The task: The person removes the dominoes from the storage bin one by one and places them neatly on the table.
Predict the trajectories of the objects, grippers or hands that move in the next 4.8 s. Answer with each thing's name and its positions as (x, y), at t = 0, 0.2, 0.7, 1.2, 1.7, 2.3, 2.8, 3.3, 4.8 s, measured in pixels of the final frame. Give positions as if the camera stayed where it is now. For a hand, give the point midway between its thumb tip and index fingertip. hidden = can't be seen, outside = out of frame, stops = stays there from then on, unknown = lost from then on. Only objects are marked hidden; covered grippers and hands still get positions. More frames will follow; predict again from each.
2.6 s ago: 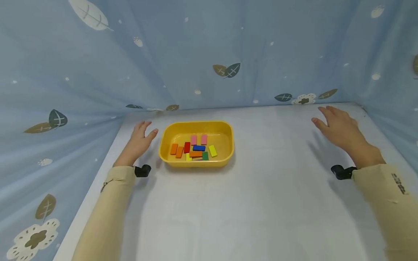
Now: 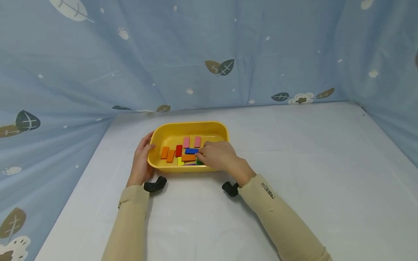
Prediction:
yellow domino: hidden hidden hidden hidden hidden (201, 160) (209, 140) (222, 128) (235, 135)
right hand: (197, 159) (199, 161) (199, 165) (195, 166) (195, 166) (197, 158) (205, 137) (220, 123) (236, 134)

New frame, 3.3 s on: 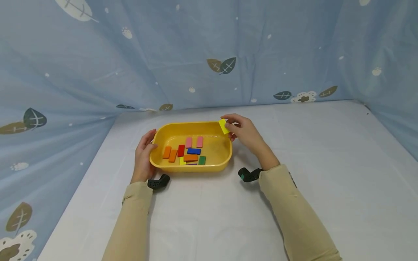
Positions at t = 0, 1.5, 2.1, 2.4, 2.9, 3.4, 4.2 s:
yellow domino: (224, 126) (237, 133) stops
right hand: (222, 121) (237, 132) (237, 128) (234, 121) (216, 125) (197, 145) (199, 165)

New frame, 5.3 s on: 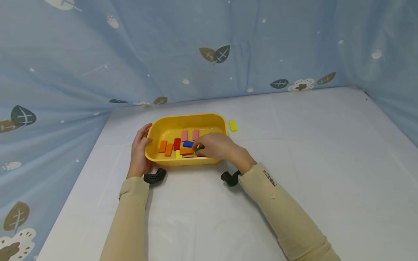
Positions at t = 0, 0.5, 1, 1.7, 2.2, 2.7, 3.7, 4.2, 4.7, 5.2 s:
green domino: (197, 149) (197, 142) (205, 125) (234, 113) (241, 116) (243, 123) (238, 126) stops
right hand: (192, 153) (193, 143) (202, 121) (234, 110) (241, 113) (242, 120) (237, 126) (238, 125) (239, 125) (240, 114)

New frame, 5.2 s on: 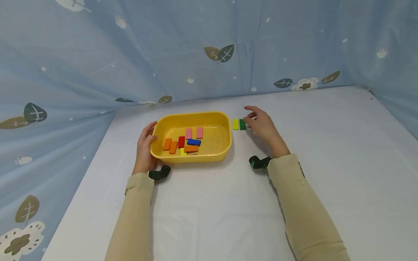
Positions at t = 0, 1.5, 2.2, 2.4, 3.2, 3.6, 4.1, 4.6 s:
orange domino: (191, 149) (191, 149) hidden hidden (190, 150) (192, 152) (204, 133) (224, 116)
right hand: (243, 113) (192, 139) (185, 150) (185, 154) (188, 160) (191, 154) (201, 131) (221, 113)

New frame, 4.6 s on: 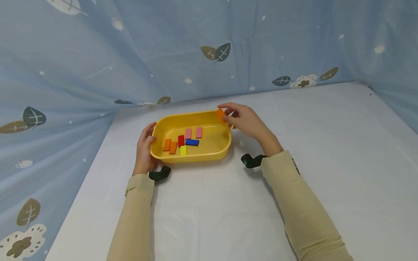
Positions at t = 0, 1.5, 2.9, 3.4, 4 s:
orange domino: (222, 115) (250, 121) stops
right hand: (219, 112) (250, 117) (250, 122) (246, 117) (226, 110)

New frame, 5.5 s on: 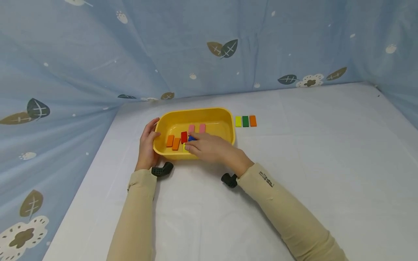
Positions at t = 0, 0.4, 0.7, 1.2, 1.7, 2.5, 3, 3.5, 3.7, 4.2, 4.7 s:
purple domino: hidden hidden hidden hidden (193, 150) (201, 133) (237, 108) (260, 112) (267, 115) (267, 118) (265, 119)
blue domino: (192, 138) (192, 141) (193, 144) hidden hidden (199, 149) stops
right hand: (183, 147) (186, 149) (186, 149) (188, 155) (193, 154) (207, 133) (242, 108) (267, 113) (274, 116) (275, 118) (267, 118)

